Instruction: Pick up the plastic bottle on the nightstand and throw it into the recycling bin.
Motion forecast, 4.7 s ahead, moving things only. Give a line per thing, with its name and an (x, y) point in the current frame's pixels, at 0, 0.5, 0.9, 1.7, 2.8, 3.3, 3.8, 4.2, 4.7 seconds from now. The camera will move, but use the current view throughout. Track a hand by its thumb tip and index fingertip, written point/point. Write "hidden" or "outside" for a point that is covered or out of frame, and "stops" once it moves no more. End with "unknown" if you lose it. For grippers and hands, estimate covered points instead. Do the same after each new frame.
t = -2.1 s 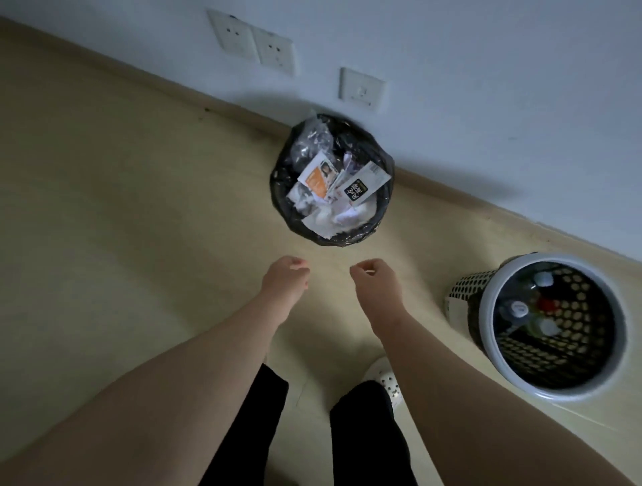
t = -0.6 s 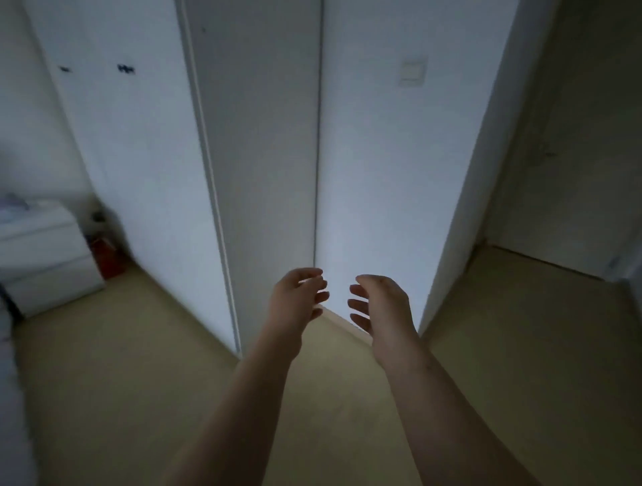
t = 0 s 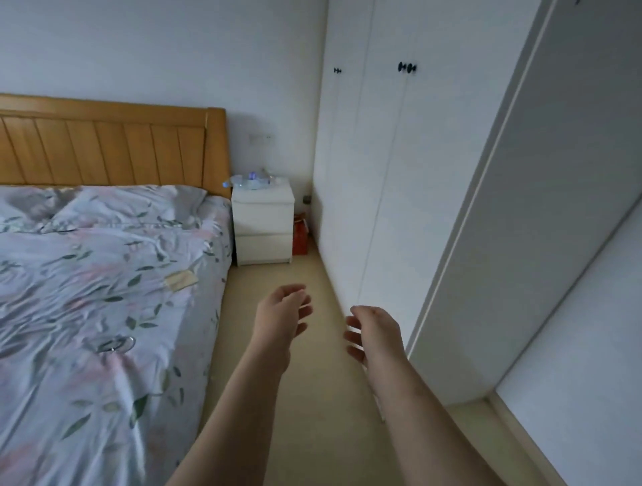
clear bottle with colorful label and blue cap: (234, 181) (234, 181) (234, 181) (234, 181) (235, 178) (234, 182) (233, 178) (223, 172) (211, 165)
clear bottle with pale blue label: (255, 184) (255, 184) (255, 184) (255, 184) (255, 184) (253, 187) (244, 181) (232, 168) (208, 161)
left hand: (300, 292)/(309, 286) (274, 223)/(278, 221) (265, 190)/(268, 187) (241, 170)/(243, 169) (229, 178)/(222, 180) (235, 186)/(233, 184) (238, 183)/(237, 181) (241, 177)/(241, 176) (223, 176)/(227, 172)
right hand: (352, 309)/(349, 311) (303, 226)/(301, 226) (286, 189)/(286, 189) (256, 177)/(255, 175) (241, 175)/(244, 185) (234, 183)/(234, 187) (241, 181)/(241, 181) (239, 173)/(240, 171) (225, 175)/(229, 173)

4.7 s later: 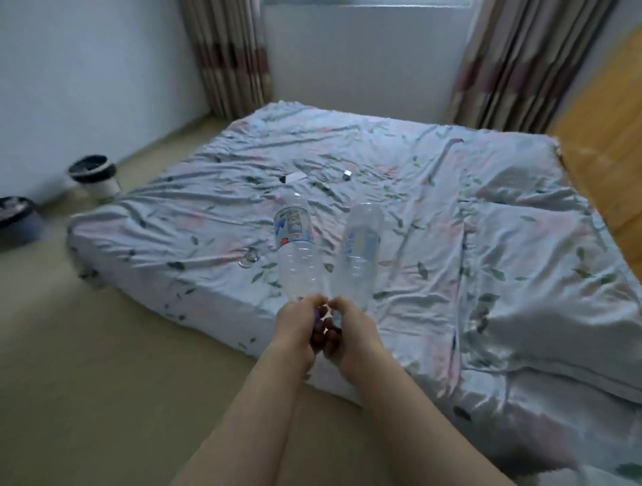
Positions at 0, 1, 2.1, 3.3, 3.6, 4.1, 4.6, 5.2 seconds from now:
clear bottle with colorful label and blue cap: (298, 248) outside outside (6, 104) (37, 120) (69, 152) (71, 159) (87, 170)
clear bottle with pale blue label: (357, 256) outside outside (20, 99) (50, 113) (79, 144) (89, 154) (94, 160)
left hand: (326, 302)/(323, 307) outside outside (13, 107)/(4, 104) (42, 117)/(37, 113) (66, 144)/(65, 143) (64, 148)/(63, 152) (78, 159)/(76, 164)
right hand: (323, 304)/(323, 312) outside outside (8, 108)/(3, 106) (39, 117)/(36, 116) (69, 144)/(69, 146) (83, 153)/(85, 157) (90, 158)/(98, 162)

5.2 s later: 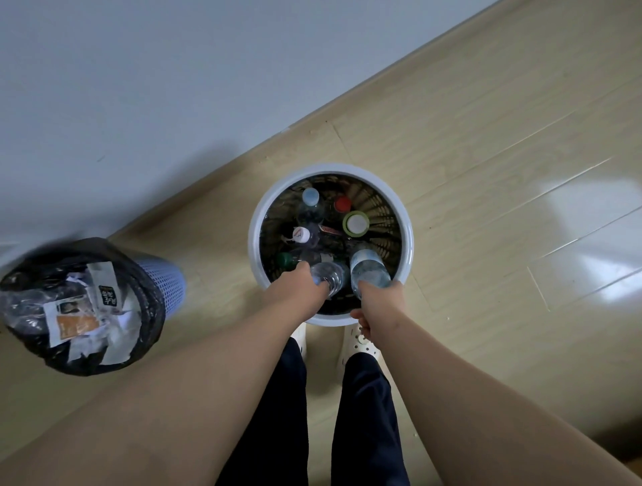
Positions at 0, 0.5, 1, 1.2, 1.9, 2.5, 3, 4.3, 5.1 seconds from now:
clear bottle with colorful label and blue cap: (327, 277) (337, 267) (330, 276) (330, 276) (330, 276) (330, 276) (330, 276) hidden hidden
clear bottle with pale blue label: (368, 271) (365, 254) (361, 250) (362, 252) (353, 253) (349, 261) (349, 261) hidden hidden
left hand: (321, 279)/(308, 276) (332, 270)/(315, 264) (287, 265)/(288, 250) (291, 274)/(293, 255) (301, 273)/(313, 249) (300, 257)/(309, 247) unknown
right hand: (364, 286)/(378, 283) (361, 264)/(373, 268) (347, 260)/(363, 261) (351, 264)/(366, 262) (338, 265)/(362, 258) (350, 264)/(352, 258) (303, 276)/(263, 294) unknown

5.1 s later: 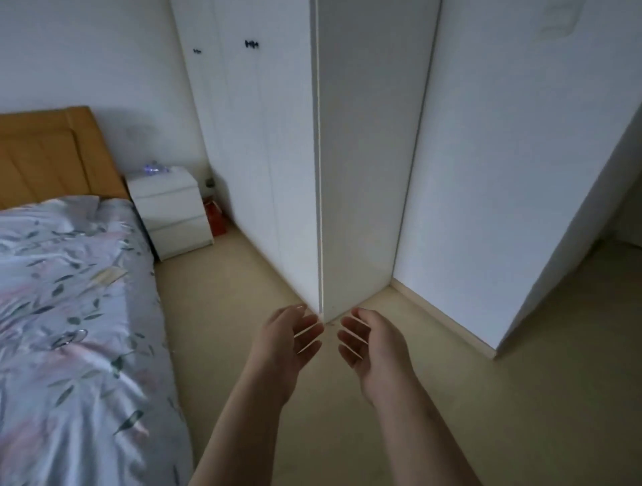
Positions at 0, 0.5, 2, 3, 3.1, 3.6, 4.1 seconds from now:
left hand: (304, 311)/(311, 307) (233, 194)/(237, 190) (160, 138)/(161, 137) (158, 146)/(159, 147) (161, 149)/(162, 151) (166, 163)/(167, 168) (166, 166)/(165, 164)
right hand: (354, 313)/(344, 312) (267, 200)/(261, 201) (177, 140)/(174, 140) (169, 145)/(169, 147) (171, 147)/(171, 150) (175, 161)/(179, 165) (166, 164)/(168, 167)

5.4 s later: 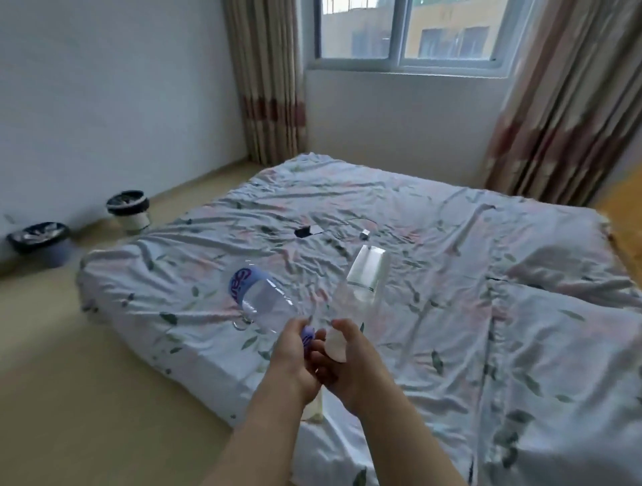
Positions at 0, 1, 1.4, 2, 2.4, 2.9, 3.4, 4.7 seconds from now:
Ganten bottle with purple and blue label: (265, 299) outside outside outside outside outside (42, 135) (106, 188)
square clear bottle with white and green label: (359, 294) outside outside outside outside (28, 130) (69, 134) (126, 187)
left hand: (311, 320)/(315, 333) outside outside outside outside (1, 135)/(2, 137) (45, 134)/(43, 134) (108, 184)/(107, 185)
right hand: (324, 326)/(314, 335) outside outside outside outside (11, 133)/(10, 136) (53, 132)/(53, 139) (118, 181)/(120, 185)

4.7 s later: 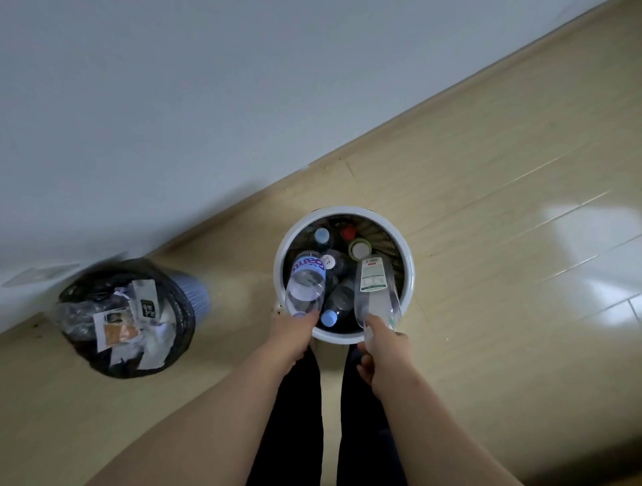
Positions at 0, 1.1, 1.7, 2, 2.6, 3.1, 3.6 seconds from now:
Ganten bottle with purple and blue label: (305, 284) (320, 285) stops
white-rimmed perforated recycling bin: (344, 275) (344, 275) (345, 273) (344, 281) (339, 287) (337, 285) (248, 312)
left hand: (317, 307)/(316, 322) (316, 315)/(309, 311) (294, 312)/(295, 318) (288, 330)/(289, 330) (294, 363)/(300, 357) (327, 326)/(325, 321) (236, 347)/(239, 342)
right hand: (361, 316)/(364, 331) (354, 332)/(373, 315) (383, 319)/(403, 310) (372, 327)/(392, 309) (382, 361)/(394, 336) (377, 352)/(383, 327) (301, 347)/(305, 334)

